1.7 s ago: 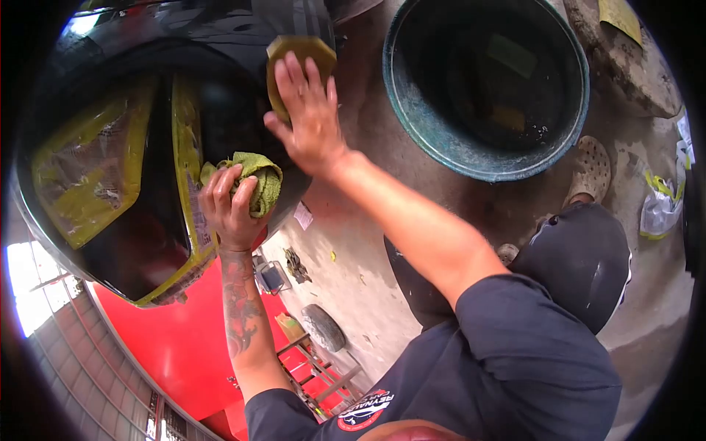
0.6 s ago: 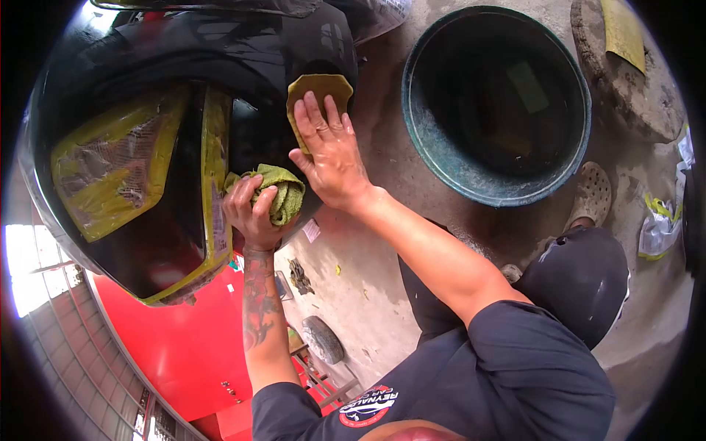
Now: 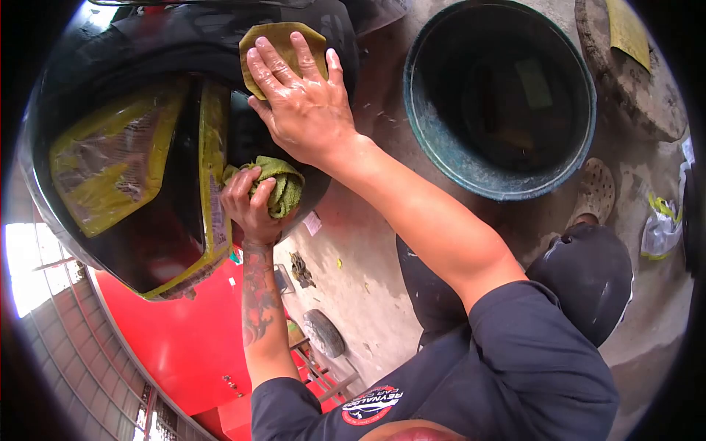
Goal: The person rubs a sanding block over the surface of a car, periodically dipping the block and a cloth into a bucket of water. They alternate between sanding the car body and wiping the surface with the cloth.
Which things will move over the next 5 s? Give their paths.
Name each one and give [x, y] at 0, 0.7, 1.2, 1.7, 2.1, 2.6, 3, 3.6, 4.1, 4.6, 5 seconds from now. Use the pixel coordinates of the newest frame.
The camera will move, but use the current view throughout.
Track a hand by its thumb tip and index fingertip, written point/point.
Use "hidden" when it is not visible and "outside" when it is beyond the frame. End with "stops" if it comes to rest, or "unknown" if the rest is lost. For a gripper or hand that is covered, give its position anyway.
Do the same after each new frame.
yellow-brown sandpaper sheet: [282, 62] [310, 93] [318, 80] [318, 112] [323, 120] [325, 113] [341, 100] [343, 47] [324, 27] [310, 63] [328, 43]
right hand: [259, 106]/[255, 57] [285, 133]/[283, 85] [292, 115]/[298, 64] [293, 143]/[305, 86] [300, 176]/[317, 111] [286, 140]/[320, 90] [305, 129]/[338, 88] [312, 75]/[345, 41] [287, 55]/[318, 19] [276, 114]/[302, 55] [291, 81]/[322, 38]

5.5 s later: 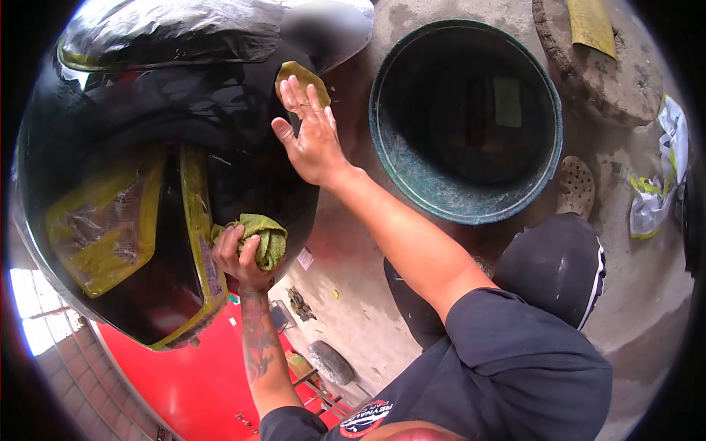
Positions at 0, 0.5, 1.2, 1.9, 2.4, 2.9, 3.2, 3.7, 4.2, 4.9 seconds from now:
yellow-brown sandpaper sheet: [301, 89] [302, 87] [301, 71] [297, 58] [314, 159] [307, 98] [384, 82] hidden hidden [446, 89]
green cloth: [257, 240] [257, 241] [257, 241] [258, 241] [258, 240] [257, 241] [299, 225] [422, 173] [418, 171] [437, 182]
left hand: [282, 244]/[255, 238] [281, 244]/[255, 238] [282, 243]/[254, 237] [279, 242]/[255, 238] [282, 244]/[255, 237] [282, 245]/[252, 235] [313, 232]/[297, 224] [430, 179]/[411, 163] [428, 175]/[407, 160] [441, 189]/[427, 174]
right hand: [269, 125]/[285, 82] [271, 121]/[291, 77] [263, 95]/[288, 61] [278, 71]/[298, 46] [289, 194]/[312, 148] [289, 129]/[307, 89] [344, 73]/[368, 66] [466, 96]/[470, 93] [481, 132]/[481, 119] [461, 99]/[455, 89]

